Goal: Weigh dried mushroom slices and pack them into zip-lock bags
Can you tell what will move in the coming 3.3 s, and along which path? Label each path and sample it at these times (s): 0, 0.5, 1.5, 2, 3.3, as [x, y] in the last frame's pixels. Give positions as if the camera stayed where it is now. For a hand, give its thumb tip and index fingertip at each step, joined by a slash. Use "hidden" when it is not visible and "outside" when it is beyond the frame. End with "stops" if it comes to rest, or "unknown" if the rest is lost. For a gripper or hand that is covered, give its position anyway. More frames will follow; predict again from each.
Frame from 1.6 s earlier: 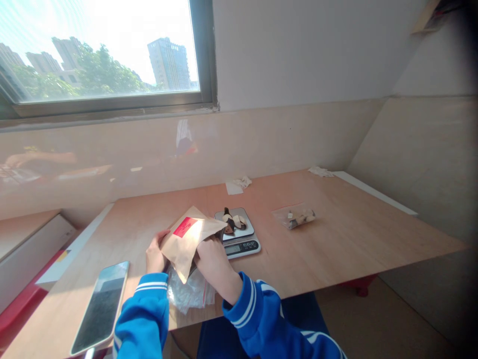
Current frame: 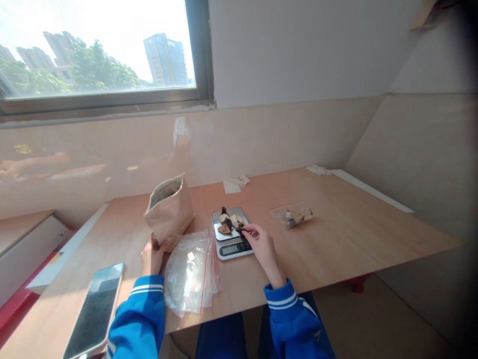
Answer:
clear zip-lock bag with red seal: hidden hidden [192, 264] [195, 258] [195, 235]
left hand: [168, 238]/[161, 235] [170, 236]/[157, 231] [206, 273]/[208, 254] [202, 264]/[204, 243] [185, 237]/[186, 224]
right hand: [245, 231]/[243, 229] [243, 223]/[240, 218] [248, 236]/[240, 237] [208, 258]/[205, 255] [245, 236]/[240, 233]

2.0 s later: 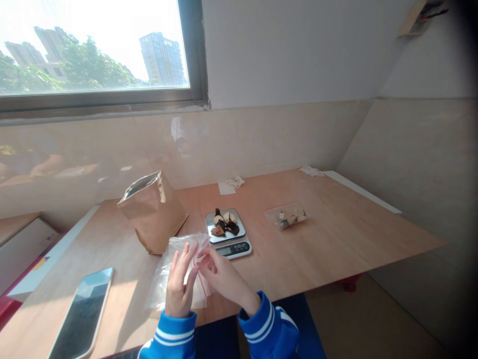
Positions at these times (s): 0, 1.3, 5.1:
clear zip-lock bag with red seal: [187, 261] [188, 238] hidden
left hand: [194, 268]/[195, 246] [176, 241]/[178, 227] unknown
right hand: [200, 262]/[196, 259] [238, 239]/[234, 236] [224, 219]/[220, 212]

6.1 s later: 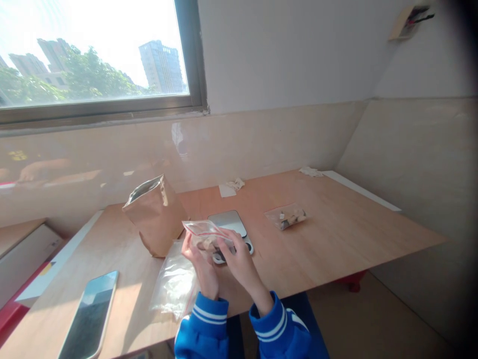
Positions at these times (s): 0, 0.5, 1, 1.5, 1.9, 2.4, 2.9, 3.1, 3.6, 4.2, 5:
clear zip-lock bag with red seal: [207, 239] [223, 254] [229, 254] [231, 255] [231, 253] [231, 254] [231, 256] stops
pale and dark dried mushroom slices: [208, 245] [229, 260] [233, 260] stops
left hand: [194, 246]/[188, 236] [196, 246]/[193, 244] [207, 250]/[207, 245] [206, 251]/[207, 250] [206, 251]/[205, 251] [206, 251]/[206, 249] [208, 252]/[206, 253] [209, 252]/[207, 255] [215, 255]/[213, 256] [213, 255]/[212, 256] [217, 255]/[216, 253]
right hand: [219, 240]/[216, 231] [243, 237]/[230, 242] [248, 239]/[246, 238] [258, 237]/[246, 236] [256, 235]/[248, 242] [255, 236]/[246, 239] [250, 241]/[248, 243] [249, 241]/[248, 243] [244, 245]/[241, 243] [244, 244]/[243, 244] [241, 248]/[241, 249]

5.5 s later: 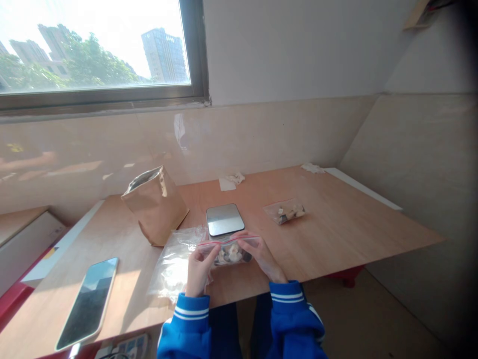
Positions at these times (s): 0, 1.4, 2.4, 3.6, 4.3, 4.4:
clear zip-lock bag with red seal: [228, 250] [227, 251] [223, 251] [272, 231] [294, 225] [293, 226]
pale and dark dried mushroom slices: [232, 254] [230, 256] [224, 253] [271, 238] [295, 227] [294, 228]
right hand: [239, 242]/[235, 240] [227, 240]/[228, 241] [230, 235]/[226, 240] [295, 213]/[276, 220] [287, 222]/[292, 215] [284, 224]/[288, 217]

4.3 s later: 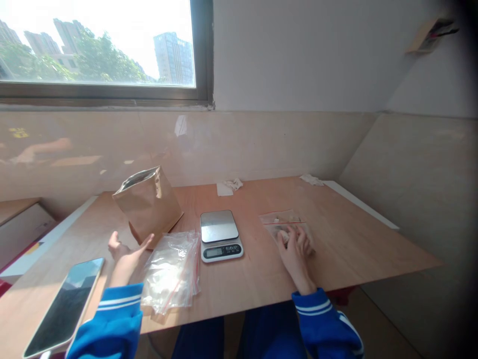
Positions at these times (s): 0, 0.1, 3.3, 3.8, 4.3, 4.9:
brown paper pouch with red label: [148, 206] [148, 206] [177, 242] hidden hidden [162, 213]
handful of brown dried mushroom slices: hidden hidden hidden hidden [195, 255] [222, 220]
right hand: [283, 234]/[289, 227] [279, 236]/[284, 228] [183, 261]/[173, 257] [194, 253]/[179, 248] [203, 253]/[186, 248] [229, 225]/[217, 215]

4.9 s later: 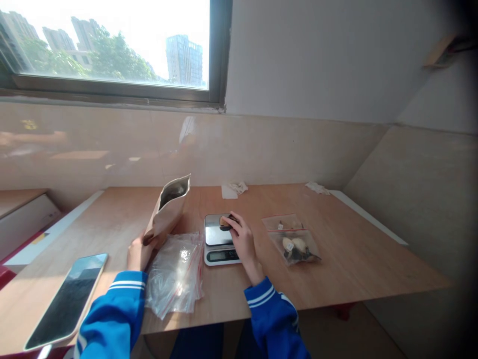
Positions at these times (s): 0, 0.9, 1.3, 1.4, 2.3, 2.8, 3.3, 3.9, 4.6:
right hand: [234, 228]/[222, 218] [233, 235]/[230, 210] [230, 229]/[231, 213] [230, 228]/[231, 214] [227, 227]/[229, 216] [238, 224]/[241, 222] [237, 224]/[233, 220] [218, 236]/[215, 225] [234, 227]/[228, 223]

